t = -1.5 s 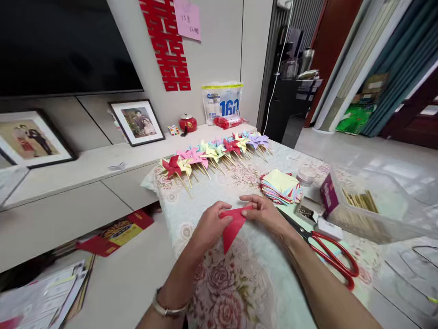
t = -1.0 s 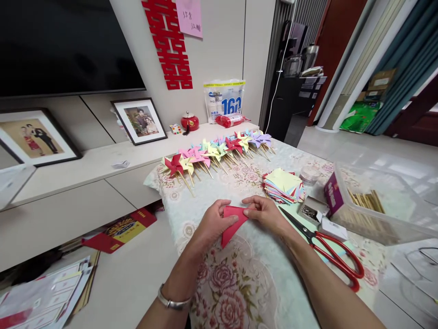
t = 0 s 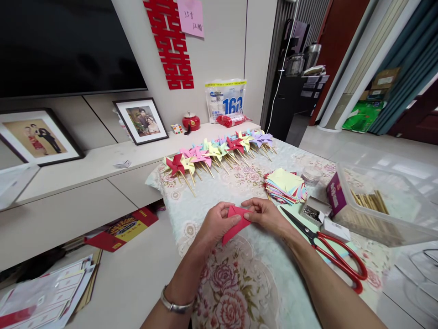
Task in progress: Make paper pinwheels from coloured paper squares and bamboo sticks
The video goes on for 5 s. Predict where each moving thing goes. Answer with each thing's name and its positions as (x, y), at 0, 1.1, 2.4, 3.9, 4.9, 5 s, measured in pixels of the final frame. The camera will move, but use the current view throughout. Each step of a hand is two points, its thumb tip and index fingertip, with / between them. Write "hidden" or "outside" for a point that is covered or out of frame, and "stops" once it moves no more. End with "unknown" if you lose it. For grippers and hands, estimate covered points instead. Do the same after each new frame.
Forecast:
folded red paper: (235, 223) (238, 216) (241, 214) (242, 214) (244, 199) (244, 198)
left hand: (243, 217)/(235, 207) (246, 219)/(239, 212) (248, 222)/(242, 214) (245, 229)/(243, 215) (246, 211)/(244, 210) (247, 208)/(245, 210)
right hand: (243, 217)/(242, 208) (244, 216)/(242, 208) (245, 226)/(236, 212) (248, 228)/(236, 211) (245, 208)/(243, 191) (244, 208)/(243, 191)

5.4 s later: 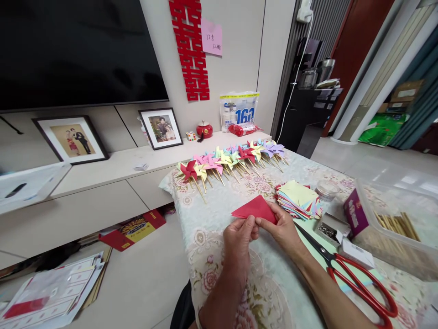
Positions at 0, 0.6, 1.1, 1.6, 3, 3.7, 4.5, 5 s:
folded red paper: (256, 209) (254, 210) (254, 211) (255, 210) (254, 213) (253, 212) (246, 210) (245, 211)
left hand: (257, 214)/(256, 222) (255, 214)/(255, 222) (254, 216)/(255, 223) (254, 216)/(254, 223) (253, 217)/(252, 225) (252, 215)/(251, 225) (248, 215)/(246, 222) (250, 215)/(247, 224)
right hand: (255, 217)/(256, 200) (256, 219)/(254, 202) (255, 219)/(253, 206) (256, 219)/(254, 208) (256, 220)/(253, 209) (255, 220)/(252, 211) (256, 217)/(254, 206) (256, 218)/(256, 208)

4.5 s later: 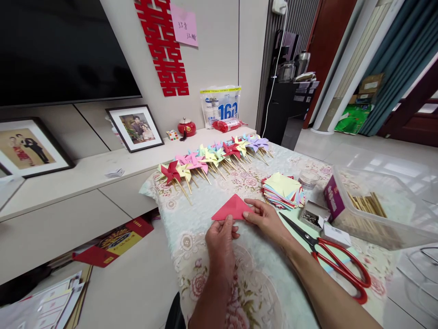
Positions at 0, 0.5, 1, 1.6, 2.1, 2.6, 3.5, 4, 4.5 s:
folded red paper: (233, 208) (231, 210) (228, 210) (241, 220) (235, 220) (235, 212) (236, 211) (240, 215) (243, 218)
left hand: (234, 213)/(233, 221) (236, 213)/(235, 222) (233, 212)/(229, 218) (238, 220)/(236, 222) (233, 219)/(228, 222) (233, 216)/(233, 218) (237, 218)/(235, 219) (239, 220)/(237, 221) (240, 220)/(234, 215)
right hand: (242, 214)/(241, 203) (243, 216)/(243, 205) (242, 217)/(243, 208) (243, 219)/(243, 208) (249, 217)/(240, 209) (243, 218)/(241, 220) (241, 219)/(242, 220) (242, 218)/(244, 222) (242, 217)/(250, 223)

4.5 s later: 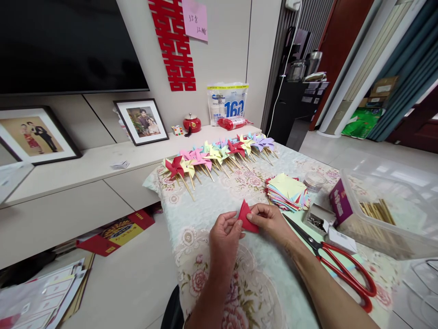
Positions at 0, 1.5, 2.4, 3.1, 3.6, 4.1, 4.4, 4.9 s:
folded red paper: (246, 218) (255, 255) outside outside outside outside outside outside
red-handled scissors: (318, 247) (318, 247) (318, 247) (318, 247) (318, 247) (319, 248) (322, 255) (352, 328)
left hand: (244, 219)/(237, 214) (249, 255)/(246, 259) outside outside/(249, 322) outside outside outside outside/(241, 327)
right hand: (246, 216)/(253, 223) (247, 253)/(246, 214) outside/(279, 302) outside/(295, 303) outside (346, 279)/(335, 261) (349, 289)/(337, 264) outside

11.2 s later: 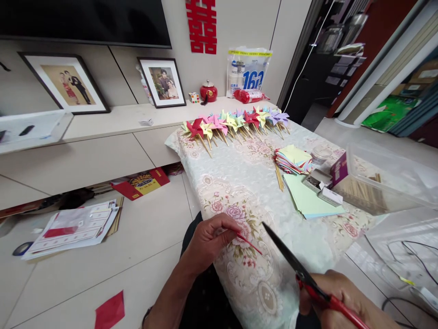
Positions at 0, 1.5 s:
folded red paper: (246, 241) (263, 259)
red-handled scissors: (305, 278) (292, 224)
left hand: (240, 232)/(241, 233) (269, 243)/(274, 231)
right hand: (305, 322)/(300, 318) (269, 242)/(265, 231)

